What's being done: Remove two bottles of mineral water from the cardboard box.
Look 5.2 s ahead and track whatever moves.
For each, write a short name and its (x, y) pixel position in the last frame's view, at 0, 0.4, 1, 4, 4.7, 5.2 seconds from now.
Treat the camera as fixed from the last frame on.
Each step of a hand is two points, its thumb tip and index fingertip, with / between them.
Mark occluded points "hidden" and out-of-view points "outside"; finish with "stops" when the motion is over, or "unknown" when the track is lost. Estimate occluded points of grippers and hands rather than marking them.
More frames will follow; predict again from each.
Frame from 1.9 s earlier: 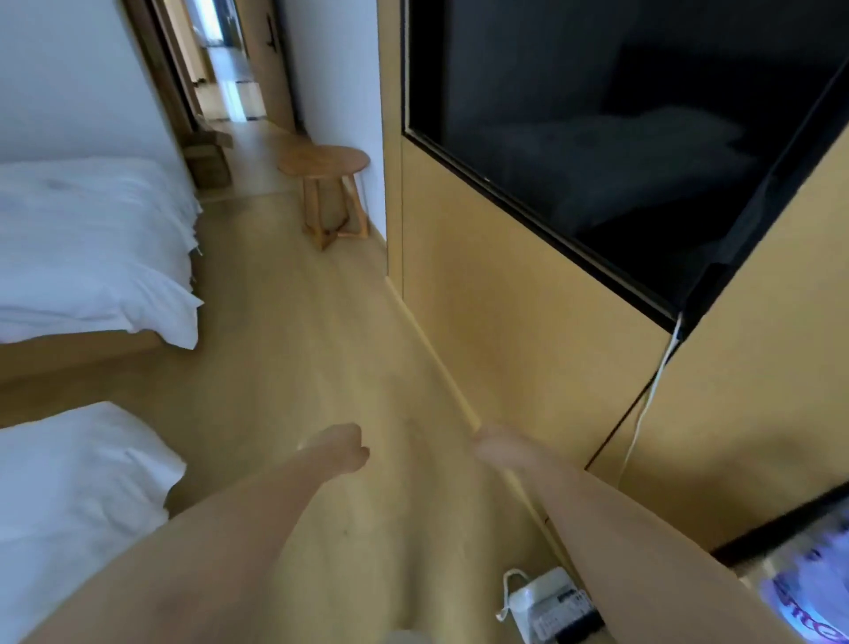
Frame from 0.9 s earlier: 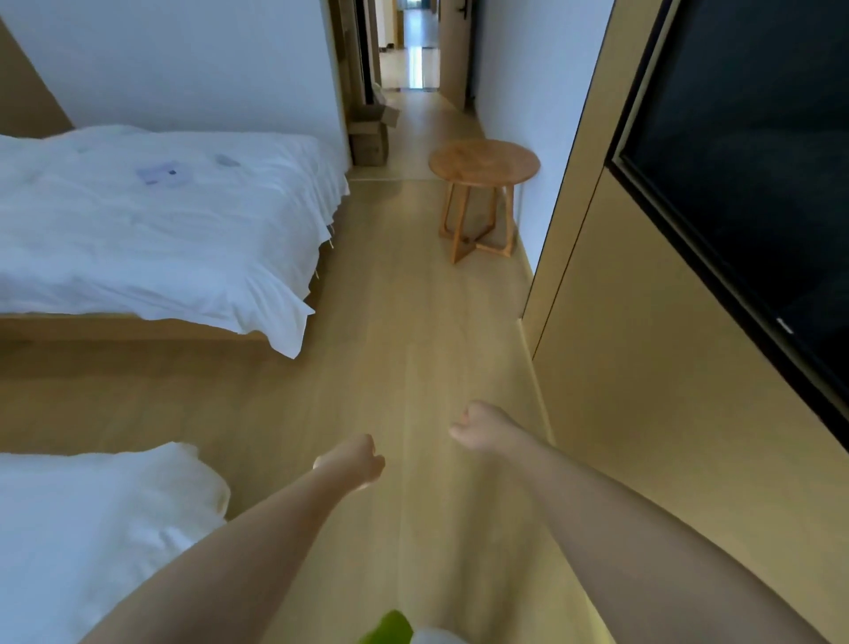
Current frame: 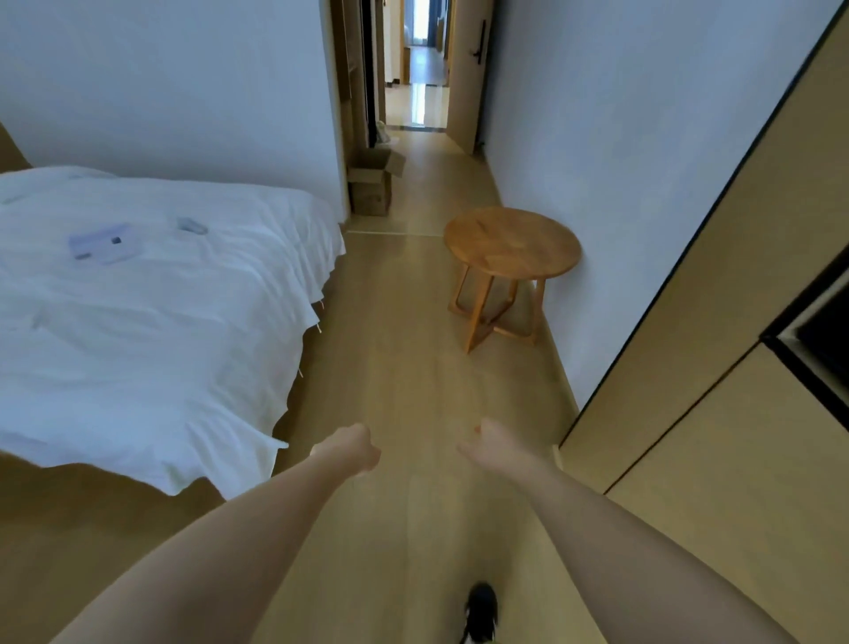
left hand: (369, 444)/(363, 444) (402, 321)/(395, 327) (381, 239)/(378, 246) (395, 107)/(392, 113) (375, 110)/(373, 117) (387, 120)/(388, 121)
right hand: (455, 442)/(478, 432) (458, 308)/(473, 313) (423, 225)/(435, 233) (409, 105)/(413, 102) (382, 99)/(387, 96) (383, 114)/(386, 108)

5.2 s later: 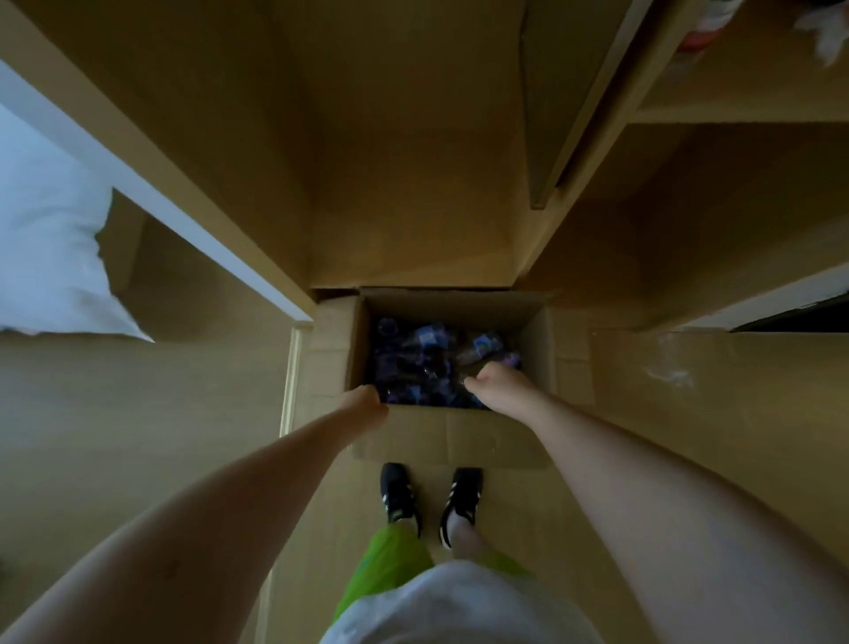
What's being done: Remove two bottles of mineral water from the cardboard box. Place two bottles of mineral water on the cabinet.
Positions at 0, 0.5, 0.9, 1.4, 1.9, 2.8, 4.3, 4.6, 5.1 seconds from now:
clear water bottle with purple cap: hidden hidden (433, 365) (433, 365) (436, 366) (432, 364) (422, 365) (418, 367) (389, 374)
clear water bottle with purple cap: hidden hidden (469, 380) (469, 380) (469, 380) (469, 380) (468, 379) (460, 367) (441, 363)
left hand: (377, 405)/(376, 414) (406, 378)/(405, 384) (411, 382)/(411, 387) (416, 374)/(422, 378) (423, 372)/(427, 377) (445, 364)/(438, 360) (436, 353)/(426, 361) (430, 349)/(417, 363) (408, 358)/(381, 364)
right hand: (464, 380)/(486, 395) (451, 377)/(458, 381) (441, 387)/(447, 391) (430, 380)/(442, 367) (429, 375)/(437, 365) (475, 364)/(477, 366) (446, 368)/(448, 366) (448, 353)/(458, 352) (419, 354)/(434, 351)

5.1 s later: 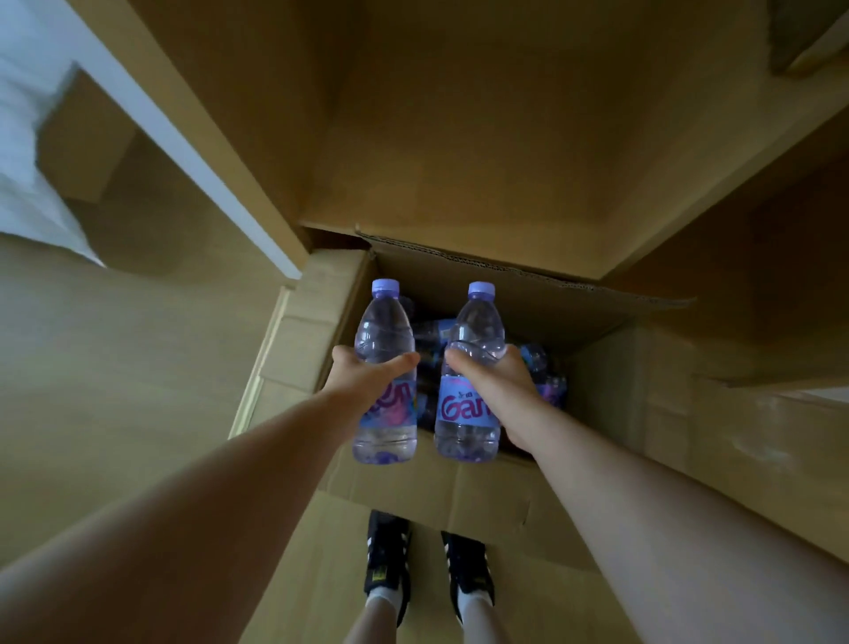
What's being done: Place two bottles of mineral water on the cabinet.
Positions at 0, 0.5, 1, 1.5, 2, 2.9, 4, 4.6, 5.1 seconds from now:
clear water bottle with purple cap: (385, 376) (147, 497) outside hidden hidden hidden outside outside outside
clear water bottle with purple cap: (472, 376) (340, 403) outside hidden outside outside outside outside outside
left hand: (423, 356)/(377, 355) (195, 436)/(114, 455) outside unknown
right hand: (441, 353)/(465, 354) (262, 390)/(346, 349) outside unknown

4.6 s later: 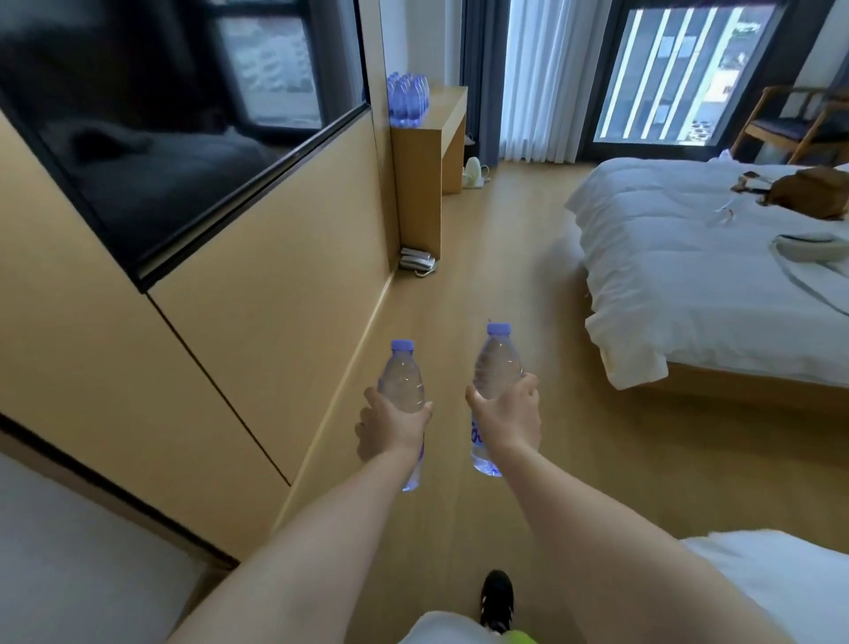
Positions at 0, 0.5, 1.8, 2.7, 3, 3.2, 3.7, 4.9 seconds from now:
clear water bottle with purple cap: (402, 414) (464, 268) (499, 136) (477, 104) (469, 103) (463, 95) (449, 84) (410, 79)
clear water bottle with purple cap: (496, 400) (526, 270) (528, 131) (501, 103) (490, 94) (483, 86) (457, 84) (414, 73)
left hand: (430, 400)/(381, 399) (480, 262)/(442, 268) (507, 140)/(489, 141) (483, 107)/(468, 109) (473, 102)/(457, 109) (466, 93)/(453, 103) (448, 82)/(438, 90) (409, 85)/(408, 89)
right hand: (473, 382)/(516, 379) (508, 263)/(537, 265) (519, 131)/(533, 135) (493, 103)/(505, 107) (481, 96)/(490, 97) (474, 86)/(481, 91) (449, 83)/(452, 90) (413, 81)/(411, 81)

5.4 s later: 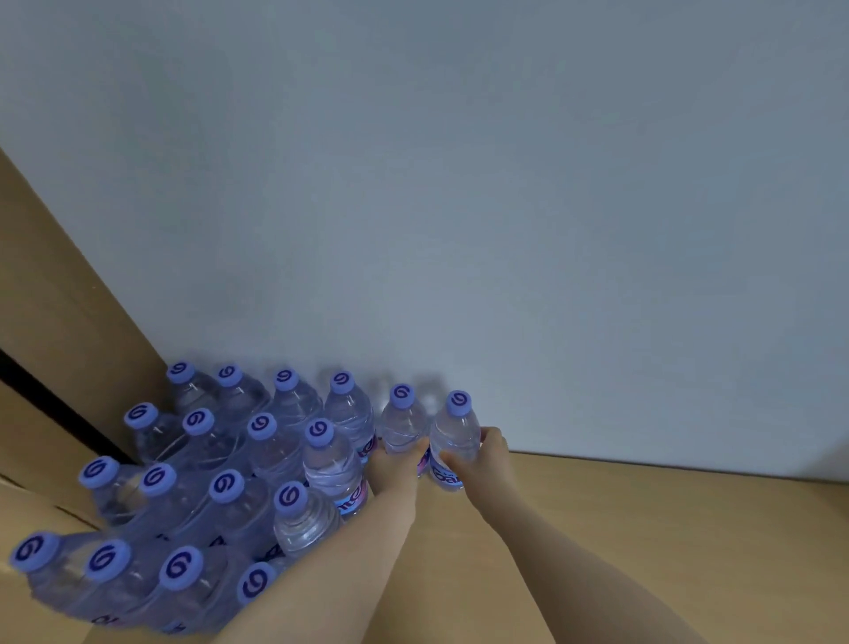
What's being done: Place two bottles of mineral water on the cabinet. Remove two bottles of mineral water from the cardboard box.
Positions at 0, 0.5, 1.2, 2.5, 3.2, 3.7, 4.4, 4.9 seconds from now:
left hand: (424, 441)/(413, 451) (416, 444)/(405, 442) (401, 623)/(390, 639) outside outside outside outside outside
right hand: (444, 453)/(464, 442) (441, 445)/(465, 426) (441, 546)/(451, 540) outside outside outside outside outside

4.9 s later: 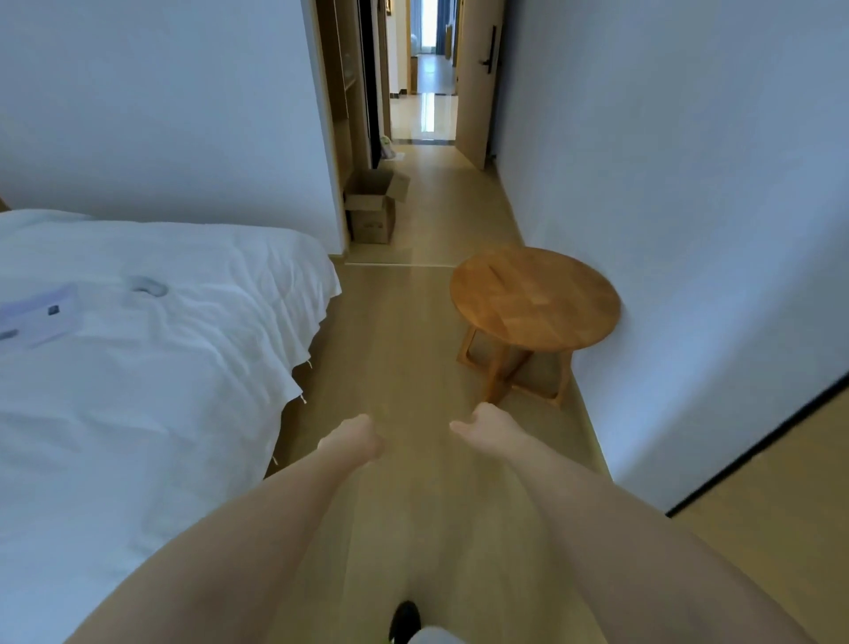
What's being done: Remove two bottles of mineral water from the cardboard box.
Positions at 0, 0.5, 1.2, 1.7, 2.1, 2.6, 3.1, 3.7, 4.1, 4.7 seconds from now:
left hand: (374, 439)/(365, 444) (375, 302)/(372, 309) (384, 222)/(383, 226) (382, 166)/(379, 171) (393, 159)/(390, 164) unknown
right hand: (450, 420)/(474, 415) (431, 286)/(447, 294) (422, 206)/(432, 214) (411, 157)/(418, 166) (421, 147)/(429, 156) unknown

